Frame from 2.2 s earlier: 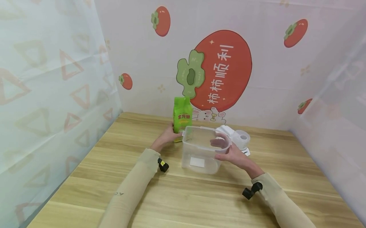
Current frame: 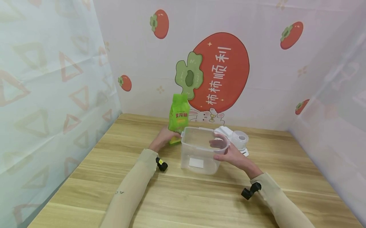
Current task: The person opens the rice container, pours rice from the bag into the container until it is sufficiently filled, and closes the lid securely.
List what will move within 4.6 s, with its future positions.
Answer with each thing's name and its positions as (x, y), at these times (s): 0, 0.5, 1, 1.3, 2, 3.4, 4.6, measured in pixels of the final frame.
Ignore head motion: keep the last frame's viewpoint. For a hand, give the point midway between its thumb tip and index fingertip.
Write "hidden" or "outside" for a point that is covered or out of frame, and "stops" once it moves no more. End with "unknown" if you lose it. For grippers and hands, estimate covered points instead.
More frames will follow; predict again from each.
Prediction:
green rice bag: (179, 117) (177, 114) (177, 113) (173, 107) (187, 113) (190, 123) (191, 126)
left hand: (180, 135) (176, 130) (178, 128) (174, 123) (172, 121) (173, 127) (175, 129)

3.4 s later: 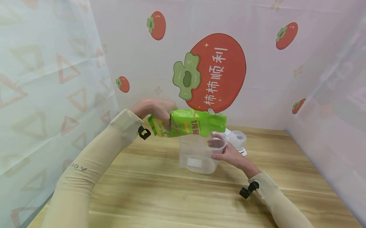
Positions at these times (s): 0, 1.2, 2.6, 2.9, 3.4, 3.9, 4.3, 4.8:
left hand: (170, 127) (172, 129) (177, 125) (178, 124) (178, 124) stops

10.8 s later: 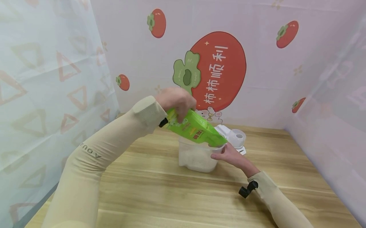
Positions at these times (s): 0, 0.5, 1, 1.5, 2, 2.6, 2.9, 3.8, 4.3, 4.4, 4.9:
green rice bag: (194, 128) (193, 129) (195, 130) (192, 130) (189, 128) (193, 121) (190, 116) (172, 113) (167, 121) (166, 123) (161, 135)
left hand: (182, 120) (185, 117) (196, 121) (184, 123) (182, 125) (181, 125) (179, 123) (166, 122) (162, 126) (161, 126) (155, 137)

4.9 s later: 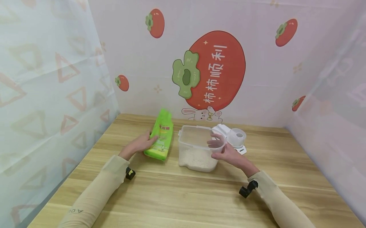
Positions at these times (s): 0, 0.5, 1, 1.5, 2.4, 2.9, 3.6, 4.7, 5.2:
left hand: (155, 137) (150, 142) (148, 142) (165, 142) (184, 138) (189, 140) (188, 142) stops
right hand: (211, 146) (211, 146) (212, 146) (212, 147) (216, 148) (219, 148) (241, 127) (236, 135) (238, 132)

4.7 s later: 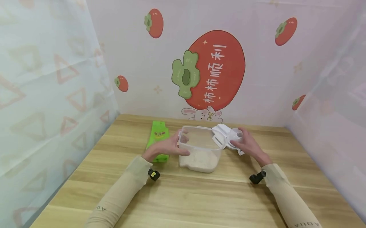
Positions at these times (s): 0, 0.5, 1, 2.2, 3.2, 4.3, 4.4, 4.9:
white container lid with measuring cup: (229, 138) (230, 136) (237, 126) (227, 125) (211, 132) (201, 135) stops
right hand: (236, 135) (239, 132) (250, 122) (246, 120) (231, 125) (219, 128) stops

